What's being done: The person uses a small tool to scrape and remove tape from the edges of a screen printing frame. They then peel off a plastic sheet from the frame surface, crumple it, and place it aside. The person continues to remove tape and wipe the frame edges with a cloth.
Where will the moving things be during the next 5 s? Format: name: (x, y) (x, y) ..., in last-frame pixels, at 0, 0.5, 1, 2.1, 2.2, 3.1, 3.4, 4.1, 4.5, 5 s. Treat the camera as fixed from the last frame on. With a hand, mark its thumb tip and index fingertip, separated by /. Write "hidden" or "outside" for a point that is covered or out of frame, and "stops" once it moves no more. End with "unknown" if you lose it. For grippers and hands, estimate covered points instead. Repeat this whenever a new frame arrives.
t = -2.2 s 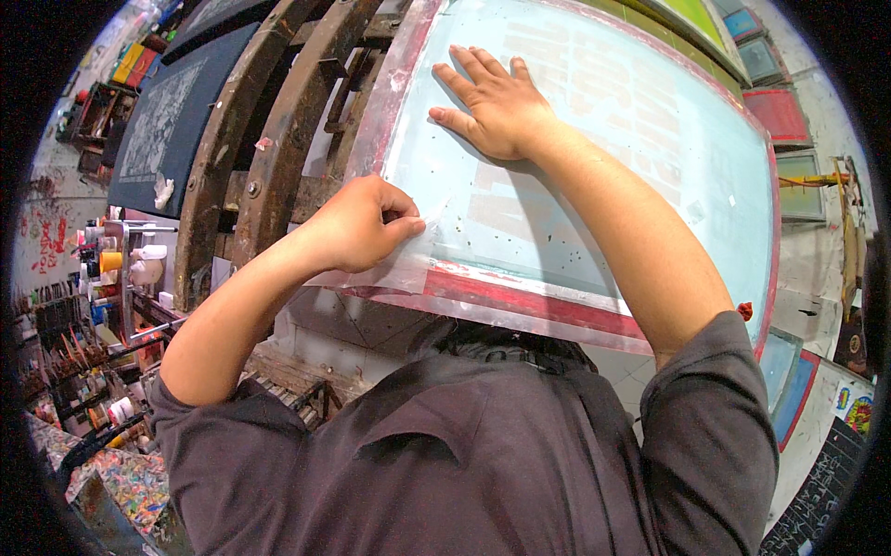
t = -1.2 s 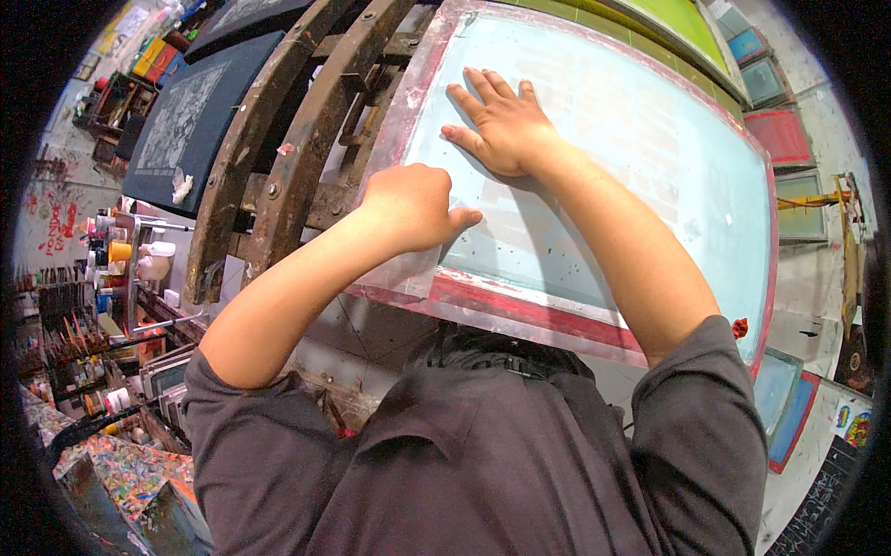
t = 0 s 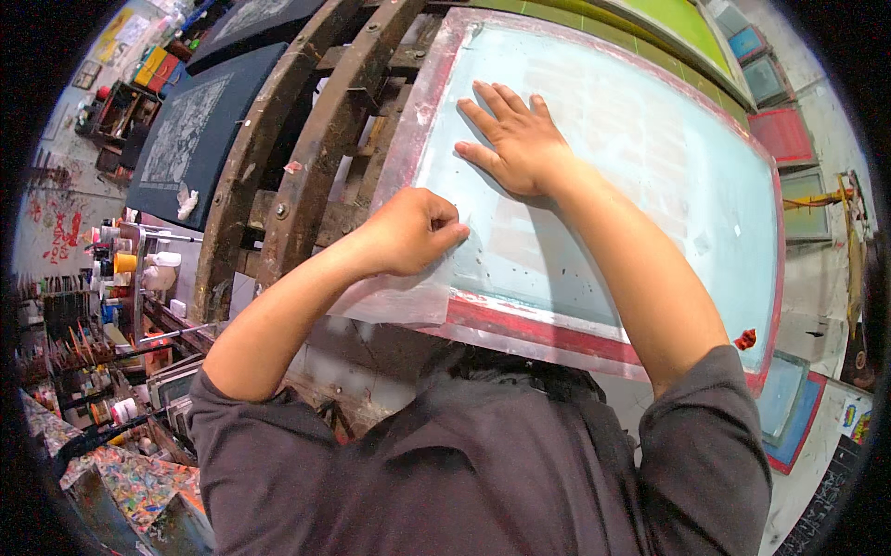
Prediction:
long translucent tape strip: (411, 295) (410, 297) (412, 301) (337, 309) (339, 309) (323, 294) (317, 292) (320, 301) (319, 305) (404, 296)
left hand: (465, 233)/(444, 241) (458, 230)/(434, 240) (452, 230)/(431, 241) (488, 204)/(443, 229) (484, 201)/(443, 227) (445, 193)/(425, 218) (442, 193)/(422, 219) (424, 196)/(409, 221) (415, 199)/(403, 223) (370, 239)/(361, 265)

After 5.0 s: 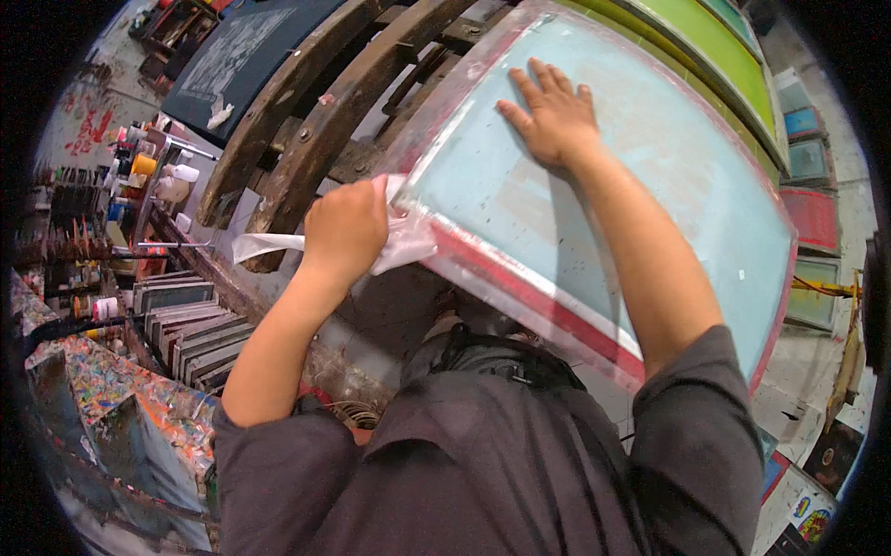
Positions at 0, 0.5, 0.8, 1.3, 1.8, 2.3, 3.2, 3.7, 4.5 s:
long translucent tape strip: (397, 239) (401, 229) (402, 225) (390, 218) (375, 202) (353, 186) (332, 159) (331, 154) (338, 111)
left hand: (380, 177)/(365, 201) (361, 227)/(343, 236) (433, 228)/(400, 237) (382, 214)/(355, 235) (355, 195)/(323, 210) (331, 180)/(300, 193) (304, 154)/(275, 164) (297, 137)/(265, 146) (298, 84)/(265, 90)

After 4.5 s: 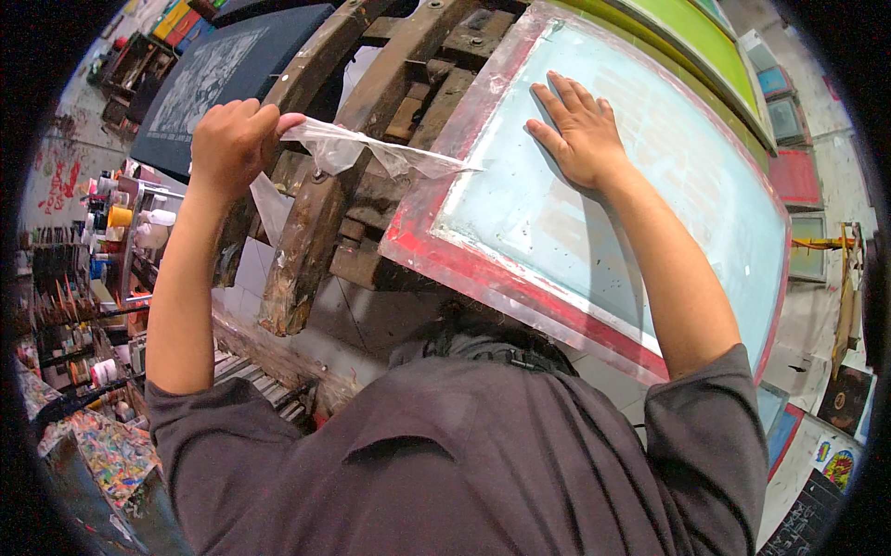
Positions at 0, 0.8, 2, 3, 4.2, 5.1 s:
long translucent tape strip: (348, 146) (348, 67) (86, 256) (431, 467) (218, 392) (241, 194)
crumpled white tape wad: (199, 157) (199, 157) (199, 157) (199, 157) (199, 157) (229, 143)
left hand: (298, 118)/(259, 129) (277, 29)/(240, 38) unknown

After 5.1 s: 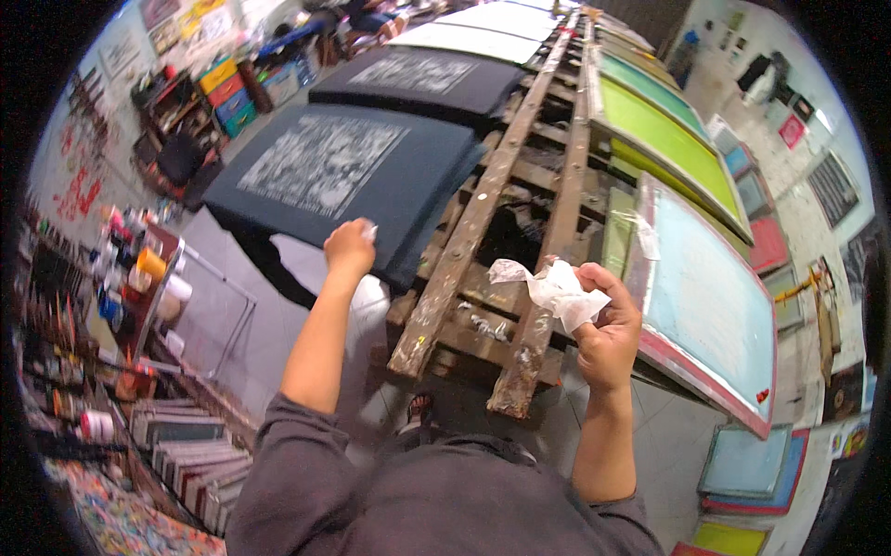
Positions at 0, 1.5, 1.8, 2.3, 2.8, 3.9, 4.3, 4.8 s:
long translucent tape strip: (560, 292) (652, 352) (629, 332) (572, 363) (559, 331) hidden hidden hidden
crumpled white tape wad: (368, 232) hidden (627, 332) (570, 362) (561, 332) (366, 223) (349, 219) (366, 221)
left hand: (373, 239)/(362, 223) (634, 322)/(641, 298) (628, 332)/(640, 326) (567, 336)/(575, 333) (500, 296)/(541, 307) (368, 221)/(355, 213) (346, 207)/(329, 205) (427, 196)/(405, 172)
right hand: (566, 303)/(580, 270) (650, 363)/(664, 338) (630, 346)/(644, 325) (538, 376)/(569, 313) (542, 350)/(543, 310) (707, 352)/(695, 299) (742, 425)/(741, 387) (725, 511)/(723, 495)

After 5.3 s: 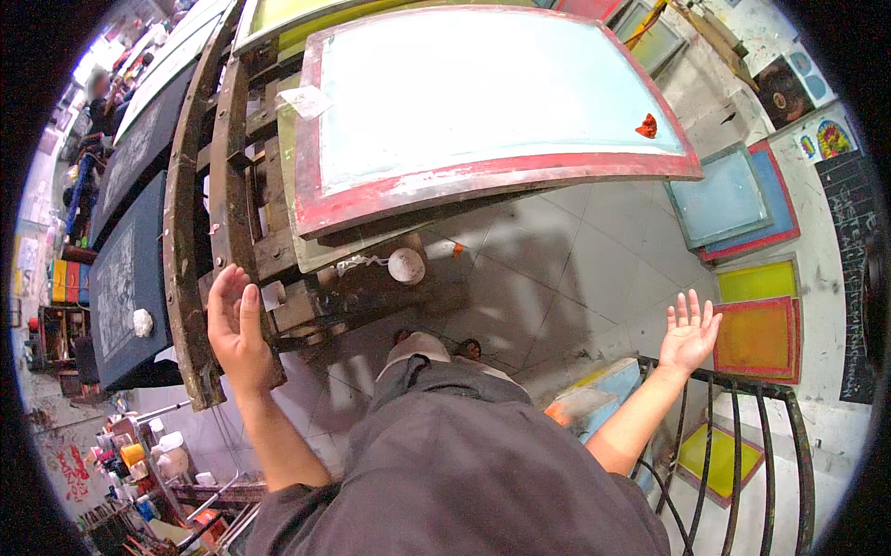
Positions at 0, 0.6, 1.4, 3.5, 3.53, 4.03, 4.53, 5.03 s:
red-framed light blue printing screen: (480, 104) (480, 104) (499, 99) (426, 128) stops
shorter translucent tape strip: (306, 100) (306, 100) (306, 100) (288, 205) (288, 204) (326, 180) (314, 144) (305, 120)
left hand: (252, 287)/(236, 263) (298, 206)/(287, 201) (270, 187)/(283, 229) (391, 206)/(297, 227) (394, 206)/(298, 226) (396, 213)/(296, 209) (374, 205)/(303, 211) (376, 204)/(307, 215)
right hand: (721, 314)/(706, 299) (724, 259)/(710, 259) (695, 161)/(678, 155) (295, 205)/(301, 192) (297, 204)/(301, 191) (292, 167)/(284, 164) (259, 115)/(253, 115) (239, 91)/(235, 90)

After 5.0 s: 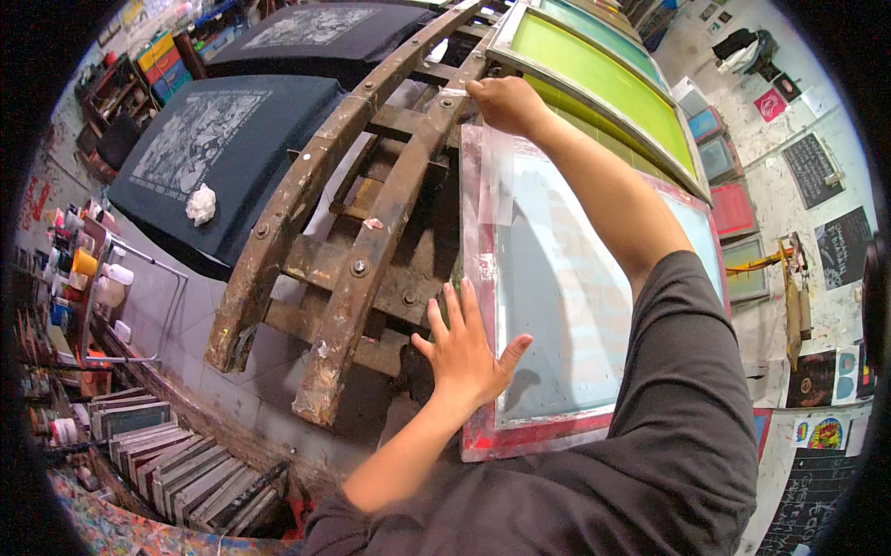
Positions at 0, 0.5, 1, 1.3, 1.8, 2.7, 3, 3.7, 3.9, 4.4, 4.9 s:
shorter translucent tape strip: (496, 174) (488, 114) (529, 71) (548, 69) (582, 85) (489, 135) (501, 143) (507, 129) (503, 124) (653, 109) (541, 194)
left hand: (530, 338)/(459, 284) (524, 342)/(450, 285) (529, 349)/(463, 290) (527, 354)/(465, 293) (539, 352)/(480, 290) (491, 158)/(458, 158) (473, 157)/(471, 170) (472, 160)/(465, 175) (470, 160)/(464, 176) (472, 152)/(464, 173) (553, 170)/(553, 180)
right hand: (482, 99)/(478, 93) (492, 23)/(489, 21) outside outside (615, 4)/(627, 5) (502, 163)/(509, 128) (525, 161)/(520, 130) (534, 114)/(529, 108) (528, 103)/(523, 100) (669, 122)/(669, 111) (590, 229)/(597, 198)

